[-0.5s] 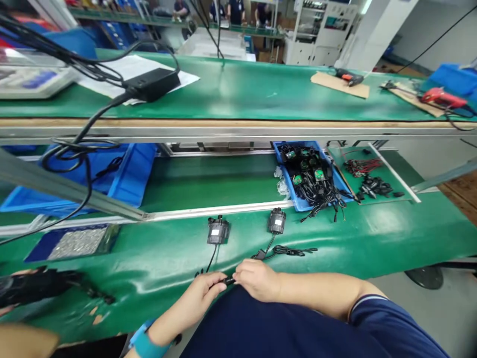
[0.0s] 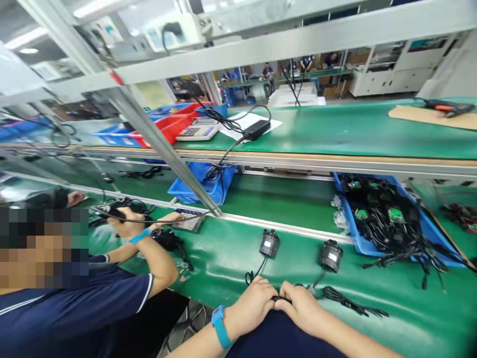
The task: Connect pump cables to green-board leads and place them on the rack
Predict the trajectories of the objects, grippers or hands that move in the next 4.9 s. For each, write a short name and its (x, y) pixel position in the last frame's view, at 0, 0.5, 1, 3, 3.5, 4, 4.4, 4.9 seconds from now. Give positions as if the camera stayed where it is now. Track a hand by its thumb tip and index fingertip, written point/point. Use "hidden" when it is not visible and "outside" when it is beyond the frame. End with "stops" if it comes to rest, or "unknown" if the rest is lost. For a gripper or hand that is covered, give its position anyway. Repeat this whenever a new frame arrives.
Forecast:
black pump with cable: (269, 244) (263, 248) (262, 252) hidden hidden hidden hidden hidden
right hand: (277, 300)/(284, 305) (270, 306)/(283, 304) (268, 315)/(284, 311) unknown

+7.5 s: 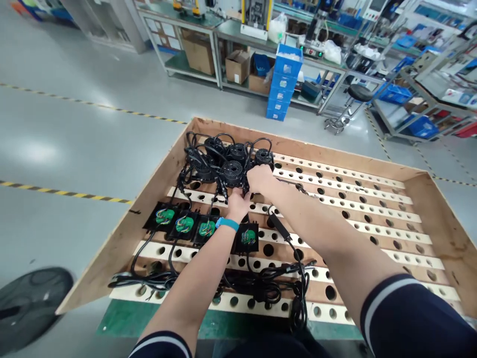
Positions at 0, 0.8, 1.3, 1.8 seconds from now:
green-board box with leads: (280, 228) (284, 228) (284, 245) (251, 238)
green-board box with leads: (248, 237) (313, 294) stops
left hand: (248, 193)/(244, 193) (285, 224)/(282, 216) (285, 238)/(288, 235) (281, 233)/(276, 226)
right hand: (253, 188)/(252, 176) (307, 284)/(304, 274) (313, 234)/(301, 243) (267, 179)/(267, 167)

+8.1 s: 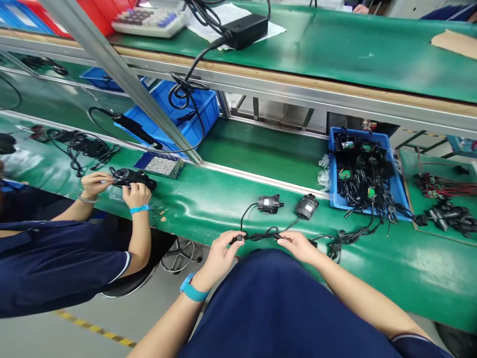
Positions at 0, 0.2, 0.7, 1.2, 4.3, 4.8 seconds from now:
black pump with cable: (269, 204) (271, 206) (276, 204) (275, 203) hidden (255, 215)
left hand: (242, 241)/(245, 237) (253, 243)/(253, 243) (268, 239)/(277, 232) (271, 244)/(278, 241) unknown
right hand: (277, 242)/(282, 249) (277, 248)/(275, 244) (289, 246)/(284, 252) (283, 249)/(281, 243) unknown

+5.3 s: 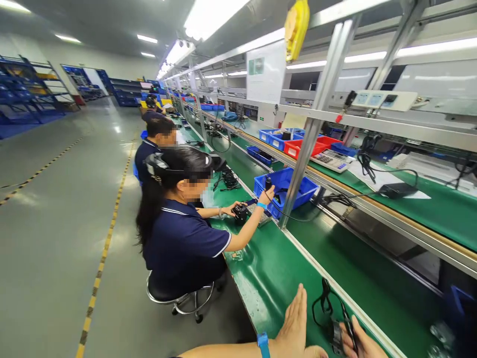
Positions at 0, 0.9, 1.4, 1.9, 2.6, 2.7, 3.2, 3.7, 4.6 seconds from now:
black pump with cable: (339, 333) (331, 327) hidden hidden hidden hidden hidden hidden hidden
left hand: outside/(303, 291) outside unknown
right hand: (342, 313)/(337, 330) (343, 344)/(333, 319) unknown

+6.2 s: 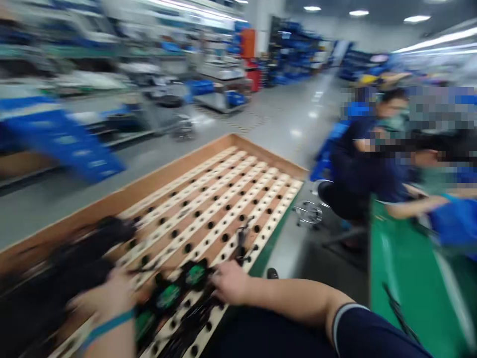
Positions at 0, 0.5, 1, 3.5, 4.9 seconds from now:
right hand: (215, 297)/(218, 284) (369, 321)/(372, 314) outside outside outside/(465, 348)

